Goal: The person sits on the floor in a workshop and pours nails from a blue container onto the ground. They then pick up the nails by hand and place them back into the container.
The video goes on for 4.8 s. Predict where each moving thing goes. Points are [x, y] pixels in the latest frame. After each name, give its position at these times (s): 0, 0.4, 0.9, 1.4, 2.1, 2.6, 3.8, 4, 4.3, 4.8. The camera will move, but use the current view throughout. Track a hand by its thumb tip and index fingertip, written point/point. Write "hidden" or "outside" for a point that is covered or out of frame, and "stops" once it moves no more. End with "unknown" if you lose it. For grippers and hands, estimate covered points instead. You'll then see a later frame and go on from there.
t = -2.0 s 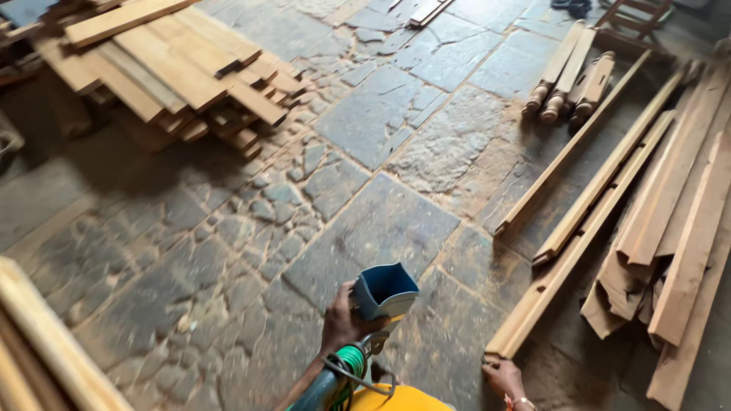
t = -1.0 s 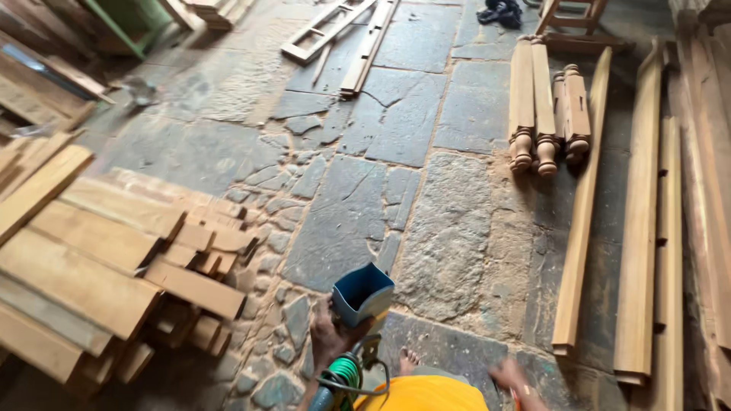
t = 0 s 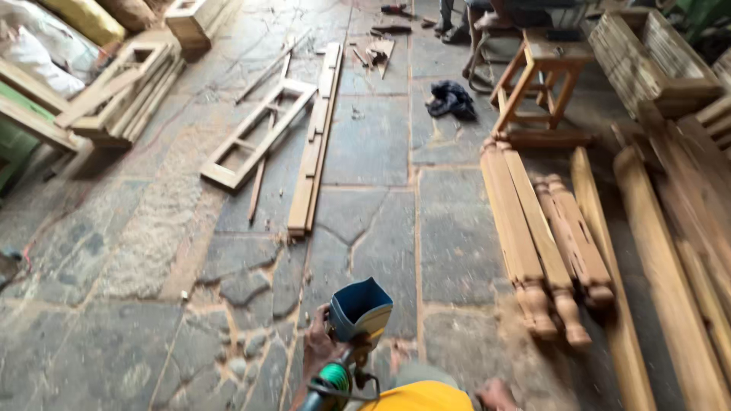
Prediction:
blue plastic container: [361, 311] [349, 177] [332, 75] [322, 38] [349, 84] [354, 119] [346, 110] [339, 96] [328, 70] [333, 73]
electric drill with green cord: [333, 382] [323, 247] [308, 140] [301, 93] [329, 103] [339, 148] [341, 164] [341, 160] [344, 146] [397, 112]
left hand: [368, 337]/[335, 306] [357, 208]/[334, 189] [338, 109]/[322, 98] [328, 71]/[312, 62] [349, 105]/[341, 95] [353, 141]/[347, 128] [354, 125]/[341, 123] [344, 111]/[332, 108] [330, 86]/[318, 76] [338, 85]/[324, 81]
right hand: [466, 381]/[480, 385] [437, 231]/[443, 236] [411, 218]/[420, 223] [387, 103]/[393, 110] [376, 116]/[380, 120] [373, 120]/[377, 119] [354, 155]/[348, 151] [353, 151]/[350, 148] [358, 136]/[359, 133] [399, 112]/[401, 117]

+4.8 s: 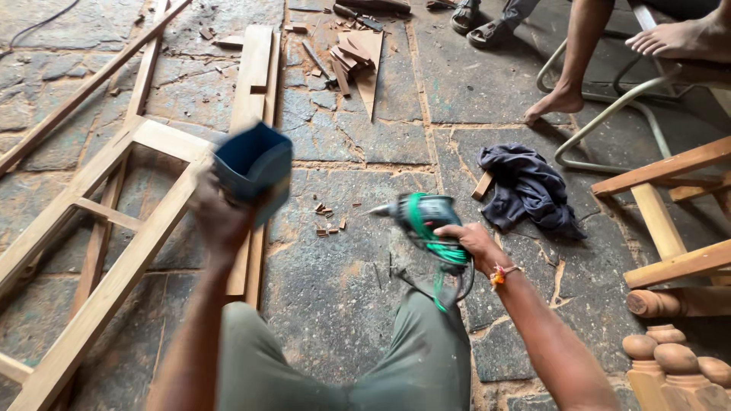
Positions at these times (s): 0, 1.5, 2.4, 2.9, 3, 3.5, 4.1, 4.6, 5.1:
blue plastic container: [254, 169] [333, 276] stops
electric drill with green cord: [427, 223] [459, 295] stops
single steel nail: hidden [466, 318] [295, 303] [272, 304] [268, 304] [252, 305] [254, 304] [219, 288] [240, 286]
left hand: [273, 189]/[223, 171] [302, 295]/[302, 293] outside outside outside outside outside outside outside
right hand: [441, 235]/[442, 239] [465, 306]/[466, 299] [296, 303]/[293, 288] [331, 300]/[326, 290] [334, 293]/[329, 286] [235, 309]/[254, 299] [242, 302]/[256, 295] [222, 287]/[220, 283] [246, 284]/[242, 283]

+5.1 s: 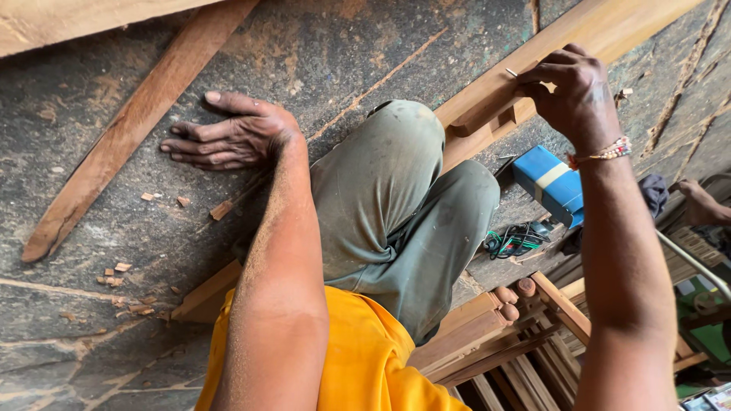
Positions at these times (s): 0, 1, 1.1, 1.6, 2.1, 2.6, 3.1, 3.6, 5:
right hand: [521, 87]/[523, 81] [537, 77]/[544, 68] [539, 75]/[546, 68] [533, 77]/[536, 70] [533, 68]/[528, 73] [529, 67]/[525, 70] [522, 71]/[526, 70] [517, 84]/[525, 69] [489, 81]/[491, 64]

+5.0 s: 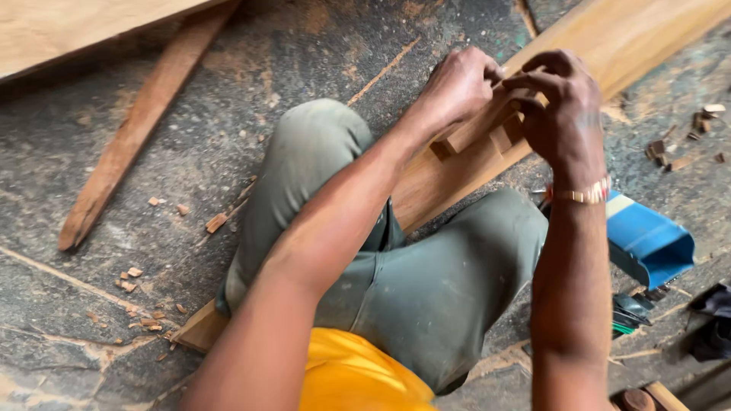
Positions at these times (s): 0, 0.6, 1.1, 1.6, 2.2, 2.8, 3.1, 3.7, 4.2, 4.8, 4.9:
blue plastic container: [646, 239] [646, 239] [646, 239] [646, 239] [646, 239] [646, 239] [646, 239] [646, 239] [646, 239] [608, 254] [601, 309]
single steel nail: hidden [497, 113] [500, 98] [490, 88] [489, 80] hidden hidden hidden hidden hidden hidden
left hand: [487, 84]/[503, 76] [481, 111]/[493, 106] [499, 112]/[495, 91] [499, 124]/[496, 92] [506, 130]/[494, 87] [499, 94]/[494, 85] [497, 62]/[492, 55] [534, 172]/[537, 154] [537, 155]/[530, 141] [470, 237]/[521, 186] [478, 190]/[526, 172]
right hand: [519, 103]/[515, 82] [470, 140]/[530, 104] [499, 137]/[534, 114] [503, 137]/[540, 116] [517, 135]/[548, 121] [487, 128]/[526, 96] [492, 203]/[536, 189] [452, 373]/[463, 359] [476, 343]/[491, 308] [570, 231]/[606, 268] [545, 287]/[581, 323]

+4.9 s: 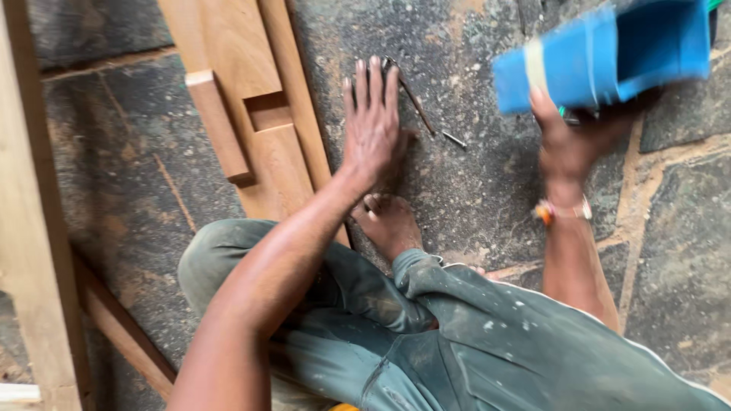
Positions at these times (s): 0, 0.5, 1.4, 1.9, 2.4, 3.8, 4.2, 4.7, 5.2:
blue plastic container: [600, 57] [573, 169] [573, 169] [579, 150] [495, 181] [506, 214] stops
pile of steel nails: hidden hidden hidden hidden hidden [477, 152] [475, 138] [494, 175] [494, 175]
left hand: [386, 120]/[384, 65] [361, 81]/[364, 74] [343, 77]/[347, 68] [369, 93]/[382, 56] [432, 168]/[438, 103] [422, 134]/[436, 77] [425, 113]/[429, 58] [373, 77]/[374, 55] [392, 79]/[380, 64]
right hand: [533, 108]/[633, 76] [467, 210]/[474, 209] [428, 177]/[436, 169] [523, 167]/[593, 153] [504, 228]/[546, 151] [482, 152]/[489, 152] [480, 133]/[488, 133] [443, 87]/[444, 86] [508, 124]/[512, 122]

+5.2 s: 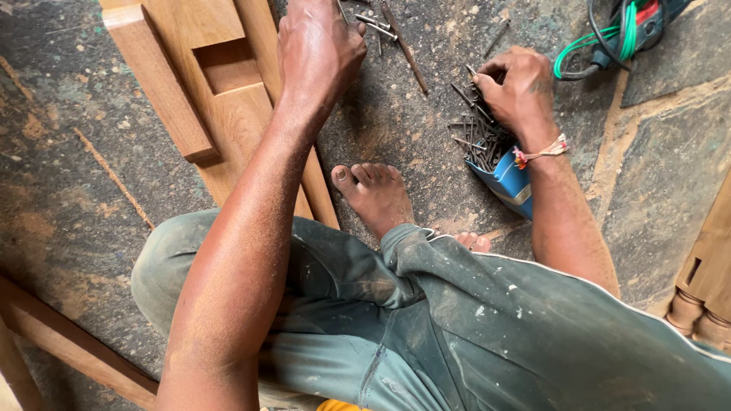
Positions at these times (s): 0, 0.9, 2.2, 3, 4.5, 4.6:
left hand: [355, 20]/[340, 1] [355, 21]/[342, 14] [370, 22]/[352, 6] [397, 26]/[390, 5] [353, 18]/outside [343, 17]/outside
right hand: [482, 75]/[485, 73] [512, 75]/[511, 69] [490, 114]/[501, 113] [506, 82]/[508, 81] [507, 103]/[506, 98] [508, 109]/[509, 104]

